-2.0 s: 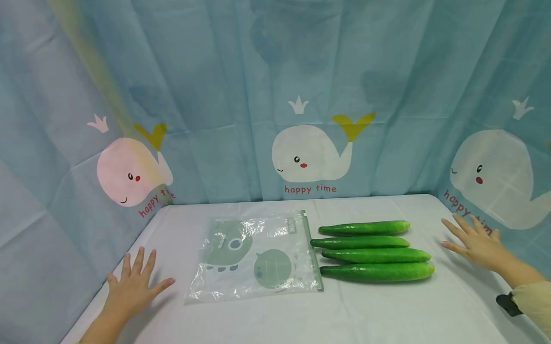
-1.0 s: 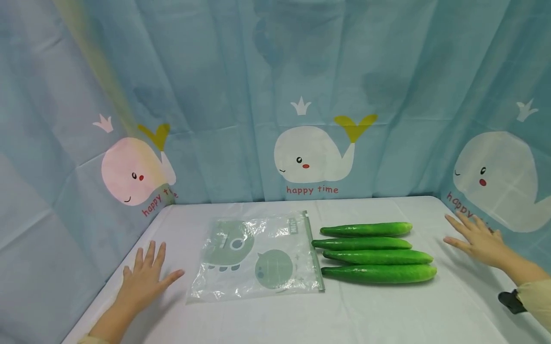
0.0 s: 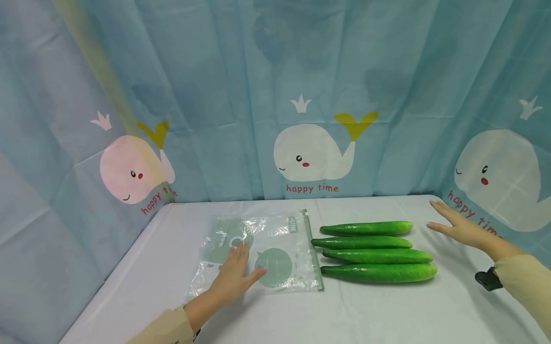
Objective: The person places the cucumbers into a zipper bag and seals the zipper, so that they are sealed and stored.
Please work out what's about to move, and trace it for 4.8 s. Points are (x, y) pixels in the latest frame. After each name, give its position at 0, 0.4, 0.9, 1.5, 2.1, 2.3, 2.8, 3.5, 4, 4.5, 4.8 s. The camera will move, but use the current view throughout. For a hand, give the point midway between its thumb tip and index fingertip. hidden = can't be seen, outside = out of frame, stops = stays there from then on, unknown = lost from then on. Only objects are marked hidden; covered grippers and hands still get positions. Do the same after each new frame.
clear zipper bag with green cartoon print: (257, 254) (257, 254) (257, 254) (253, 252) (253, 250) (251, 250) (250, 248) (244, 246) stops
green cucumber: (367, 228) (367, 228) (367, 228) (367, 228) (367, 228) (367, 228) (365, 224) (364, 210) (349, 211) (341, 214) (338, 214)
left hand: (250, 258) (279, 259) (304, 254) (303, 254) (301, 247) (301, 250) (297, 256) (286, 252) (287, 249) (287, 246) (286, 243)

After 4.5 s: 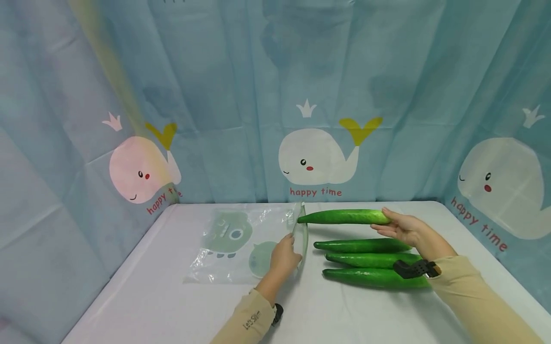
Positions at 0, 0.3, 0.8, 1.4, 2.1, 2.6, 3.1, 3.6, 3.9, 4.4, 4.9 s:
green cucumber: (344, 217) (341, 218) (331, 221) (320, 222) (312, 222) (308, 222) (306, 224) (298, 223) (294, 223) (286, 224) (277, 224)
right hand: (379, 212) (374, 214) (359, 219) (350, 221) (346, 224) (339, 223) (341, 223) (333, 223) (327, 223) (319, 225) (310, 223)

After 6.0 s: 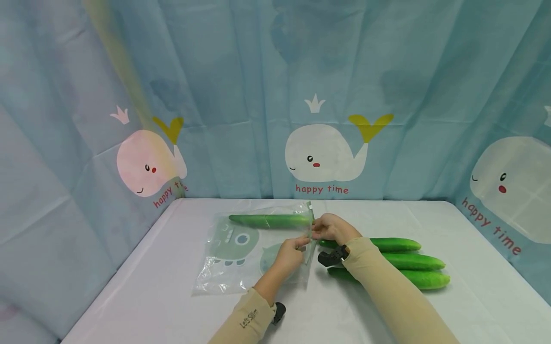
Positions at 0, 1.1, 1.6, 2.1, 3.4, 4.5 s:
green cucumber: (381, 245) (381, 245) (381, 245) (371, 245) (373, 237) (349, 233)
right hand: (306, 226) (383, 218) (402, 239) (403, 245) (406, 231) (377, 229)

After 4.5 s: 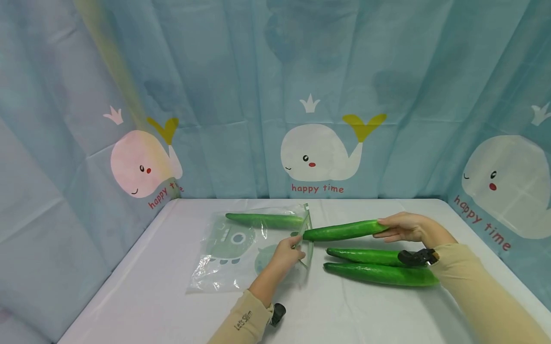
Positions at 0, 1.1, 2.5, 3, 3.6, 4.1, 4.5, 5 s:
green cucumber: (344, 231) (316, 231) (294, 232) (288, 232) (284, 232) (276, 230) (270, 230) (265, 230)
right hand: (372, 227) (349, 229) (326, 230) (317, 229) (312, 233) (308, 232) (305, 235) (301, 236)

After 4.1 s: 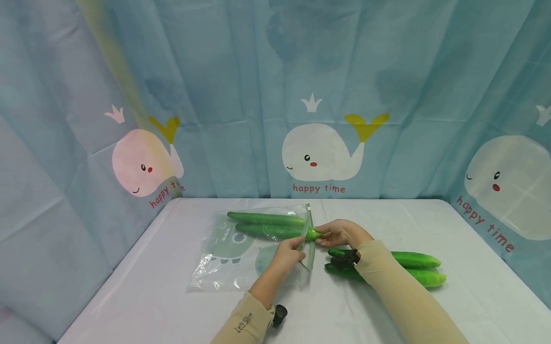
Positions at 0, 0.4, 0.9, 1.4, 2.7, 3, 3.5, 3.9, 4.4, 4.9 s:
green cucumber: (277, 230) (272, 230) (266, 229) stops
green cucumber: (403, 259) (403, 259) (403, 259) (403, 259) (403, 259) (403, 259) (390, 259) (389, 259) (393, 253) (388, 249)
right hand: (310, 232) (306, 235) (302, 236) (322, 227) (398, 249) (399, 256) (401, 259) (401, 260) (406, 251) (403, 241)

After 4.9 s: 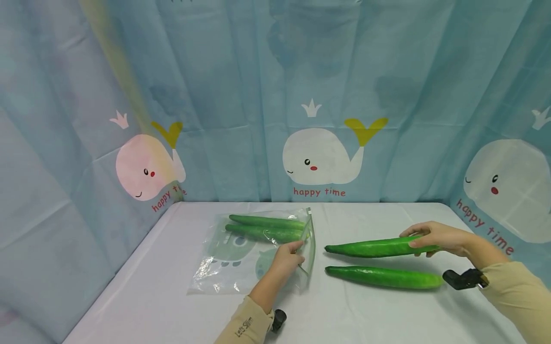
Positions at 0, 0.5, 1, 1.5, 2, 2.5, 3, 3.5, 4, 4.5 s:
green cucumber: (383, 247) (368, 246) (353, 249) (342, 243) (333, 244) (321, 245) (314, 246) (307, 245) (302, 245) (294, 244)
right hand: (402, 243) (386, 240) (372, 243) (366, 240) (364, 240) (359, 239) (355, 241) (347, 245) (340, 247) (333, 245)

